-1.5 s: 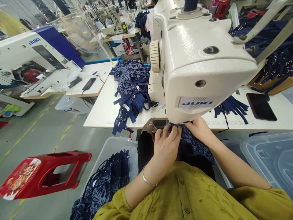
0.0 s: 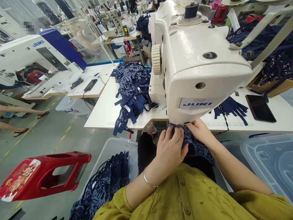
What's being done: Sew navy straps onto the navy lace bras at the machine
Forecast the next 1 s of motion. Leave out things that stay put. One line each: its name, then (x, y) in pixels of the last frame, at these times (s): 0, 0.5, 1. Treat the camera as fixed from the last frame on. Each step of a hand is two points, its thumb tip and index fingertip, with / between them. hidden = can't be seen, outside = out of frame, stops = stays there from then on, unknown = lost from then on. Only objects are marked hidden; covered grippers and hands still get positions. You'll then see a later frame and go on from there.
left hand: (187, 144)/(183, 129) (181, 144)/(183, 131) (179, 142)/(182, 129)

